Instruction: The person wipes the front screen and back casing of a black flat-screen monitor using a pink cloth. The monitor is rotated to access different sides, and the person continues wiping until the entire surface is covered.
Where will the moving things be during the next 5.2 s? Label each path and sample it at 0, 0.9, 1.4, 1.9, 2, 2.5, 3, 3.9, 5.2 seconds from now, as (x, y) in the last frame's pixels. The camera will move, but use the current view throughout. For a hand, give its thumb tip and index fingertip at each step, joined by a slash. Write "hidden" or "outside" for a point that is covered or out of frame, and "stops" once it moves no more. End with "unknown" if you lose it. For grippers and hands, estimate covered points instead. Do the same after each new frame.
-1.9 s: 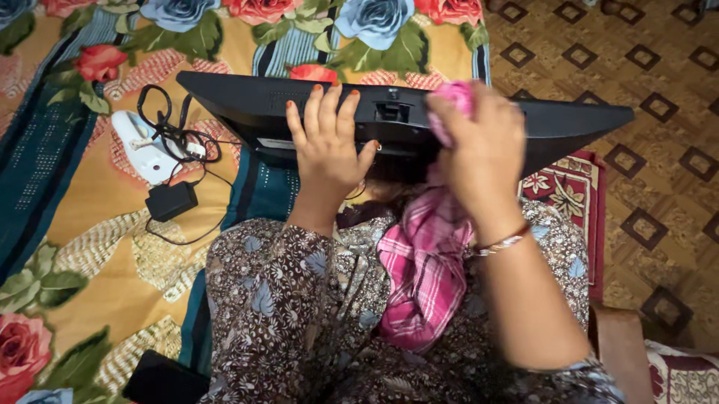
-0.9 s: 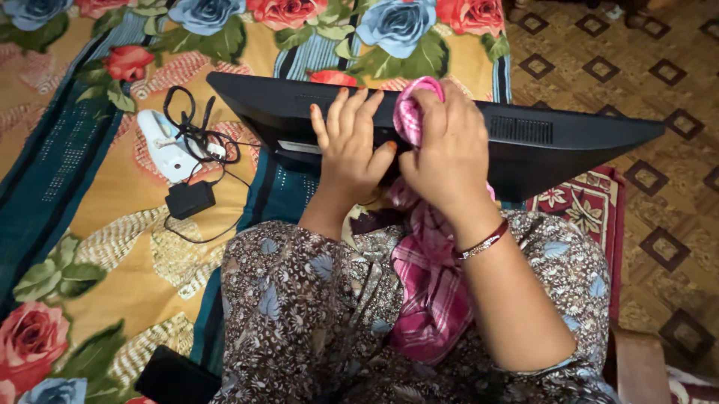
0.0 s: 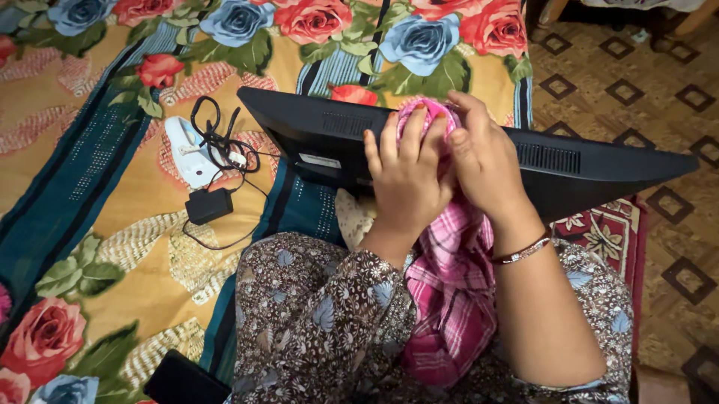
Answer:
black flat-screen monitor: (455, 157) (456, 157) (457, 156) (460, 159) (461, 160) (462, 161) (460, 158) (436, 154) (441, 146)
pink plaid cloth: (449, 247) (400, 249) (394, 256) (388, 263) (380, 260) (374, 270) (356, 252) (423, 267) (460, 234)
left hand: (453, 158)/(439, 119) (410, 134)/(402, 107) (391, 137)/(388, 108) (362, 130)/(362, 104) (336, 120)/(337, 97) (343, 114)/(342, 95) (298, 97)/(294, 82) (433, 139)/(429, 88) (398, 105)/(395, 97)
right hand: (453, 128)/(455, 93) (426, 141)/(429, 111) (427, 137)/(430, 111) (427, 136)/(430, 109) (428, 136)/(430, 109) (427, 137)/(431, 109) (423, 137)/(427, 107) (427, 135)/(448, 82) (515, 165)/(522, 135)

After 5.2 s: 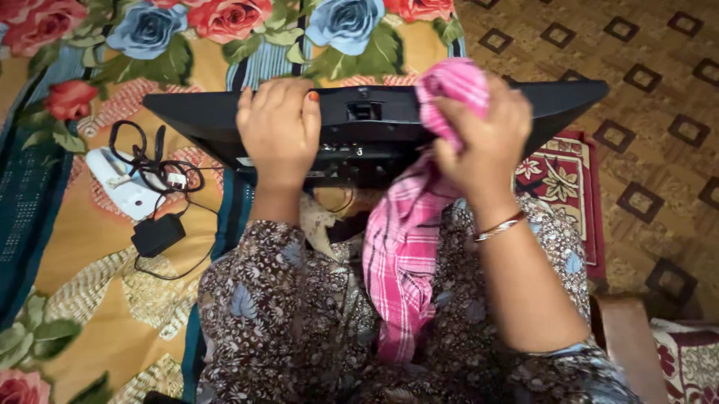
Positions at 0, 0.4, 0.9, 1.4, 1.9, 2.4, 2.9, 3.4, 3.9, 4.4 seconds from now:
black flat-screen monitor: (368, 129) (369, 119) (367, 118) (378, 122) (371, 130) (375, 138) stops
pink plaid cloth: (407, 213) (432, 207) (428, 208) (413, 225) (413, 214) (446, 216) (450, 212) (447, 220) (405, 255) (454, 222)
left hand: (312, 97)/(309, 88) (367, 99)/(346, 66) (371, 101)/(347, 64) (380, 108)/(359, 76) (367, 120)/(351, 88) (375, 131)/(356, 98) stops
right hand: (445, 133)/(443, 102) (513, 114)/(536, 64) (498, 120)/(486, 89) (427, 130)/(422, 87) (459, 130)/(458, 95) (542, 88)/(562, 72) (550, 96)/(571, 77) (540, 123)/(557, 100) (399, 138)/(410, 104) (556, 105)/(568, 80)

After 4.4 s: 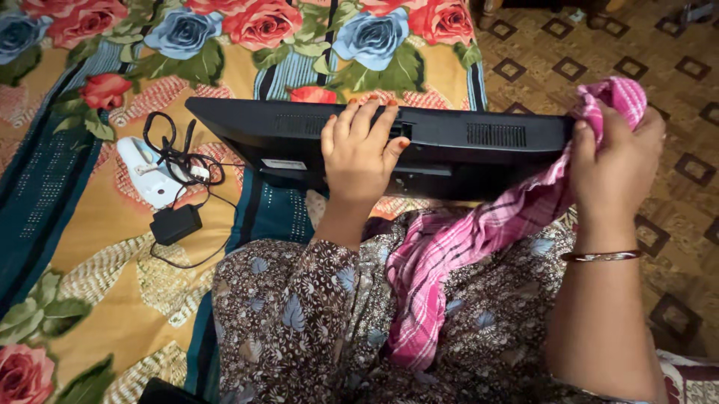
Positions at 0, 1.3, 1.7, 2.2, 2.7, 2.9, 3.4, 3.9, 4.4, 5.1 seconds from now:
pink plaid cloth: (472, 236) (413, 245) (411, 252) (419, 238) (422, 248) (423, 244) (410, 240) (414, 255) (416, 248) (413, 244)
left hand: (407, 138)/(390, 106) (356, 140)/(337, 108) (353, 137)/(335, 107) (351, 142)/(336, 109) (351, 137)/(333, 107) (352, 137)/(334, 107) (352, 140)/(334, 108) (352, 142)/(333, 112) (351, 148)/(334, 117) (348, 151)/(333, 122)
right hand: (583, 132)/(596, 110) (364, 122)/(371, 97) (364, 149)/(360, 113) (367, 110)/(374, 91) (412, 156)/(414, 115) (421, 149)/(427, 111) (416, 212)/(403, 189) (434, 211)/(459, 179) (434, 214)/(438, 208) (466, 153)/(463, 154)

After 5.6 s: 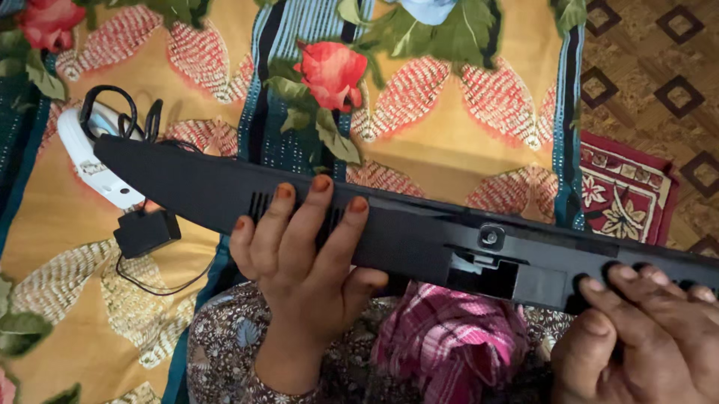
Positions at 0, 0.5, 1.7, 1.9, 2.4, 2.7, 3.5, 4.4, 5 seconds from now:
black flat-screen monitor: (483, 260) (484, 273) (475, 301) (477, 304) (469, 311) (463, 310) (462, 314) (464, 303) (464, 309)
pink plaid cloth: (452, 337) (444, 328) (442, 335) (452, 330) (435, 373) (449, 342) (448, 356) (445, 355) (451, 347)
left hand: (382, 268)/(360, 197) (382, 274)/(357, 198) (389, 268)/(368, 230) (388, 259)/(378, 234) (382, 267)/(376, 232) (387, 264)/(376, 231) (418, 282)/(413, 248) (406, 269)/(406, 236) (407, 268)/(403, 242)
right hand: (594, 308)/(589, 284) (458, 401)/(455, 378) (461, 322)/(468, 309) (515, 310)/(536, 312) (433, 310)/(427, 305) (472, 322)/(500, 322) (453, 323)/(491, 317) (467, 314)/(457, 293) (455, 310)/(465, 297)

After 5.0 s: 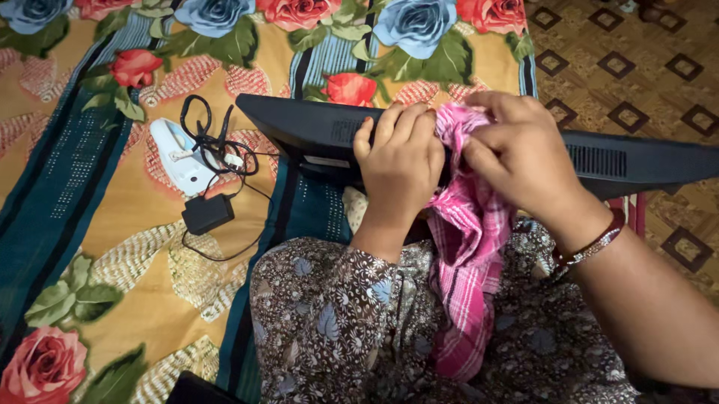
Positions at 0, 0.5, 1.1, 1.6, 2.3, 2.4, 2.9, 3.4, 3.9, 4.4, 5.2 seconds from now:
pink plaid cloth: (467, 236) (471, 240) (471, 238) (467, 242) (474, 238) (472, 235) (466, 252) (473, 238) (471, 241) (487, 232) (465, 260)
left hand: (435, 133)/(431, 117) (435, 134)/(427, 108) (433, 124)/(429, 110) (433, 127)/(430, 110) (438, 128)/(436, 110) (434, 125)/(432, 109) (430, 124)/(426, 110) (437, 123)/(425, 111) (465, 125)/(462, 102) (489, 143)/(453, 102) (465, 123)/(454, 100)
right hand: (466, 151)/(471, 151) (478, 177)/(477, 150) (485, 160)/(464, 99) (469, 171)/(479, 148) (503, 153)/(495, 127) (521, 137)/(507, 112) (441, 160)/(441, 122) (536, 178)/(548, 130) (472, 137)/(482, 107) (614, 150)/(616, 140) (481, 131)/(497, 104)

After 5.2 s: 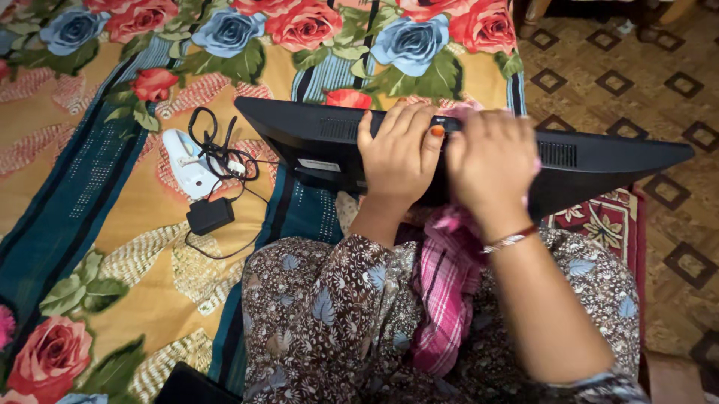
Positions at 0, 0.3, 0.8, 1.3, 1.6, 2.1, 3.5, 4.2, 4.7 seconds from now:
black flat-screen monitor: (447, 155) (446, 154) (449, 156) (440, 157) (443, 157) (454, 155) (463, 156) stops
pink plaid cloth: (447, 258) (446, 258) (469, 242) (451, 250) (447, 250) (439, 261) (476, 218) (477, 220) (452, 247)
left hand: (439, 128)/(430, 109) (438, 129)/(429, 106) (448, 136)/(436, 110) (426, 121)/(418, 104) (423, 119)/(421, 107) (444, 147)/(439, 108) (463, 156)/(440, 115) stops
right hand: (457, 137)/(470, 112) (433, 135)/(445, 104) (518, 132)/(539, 123) (499, 133)/(529, 119) (496, 134)/(525, 119) (435, 133)/(451, 105) (646, 160)/(631, 137) (666, 166)/(668, 135) (484, 175)/(502, 137)

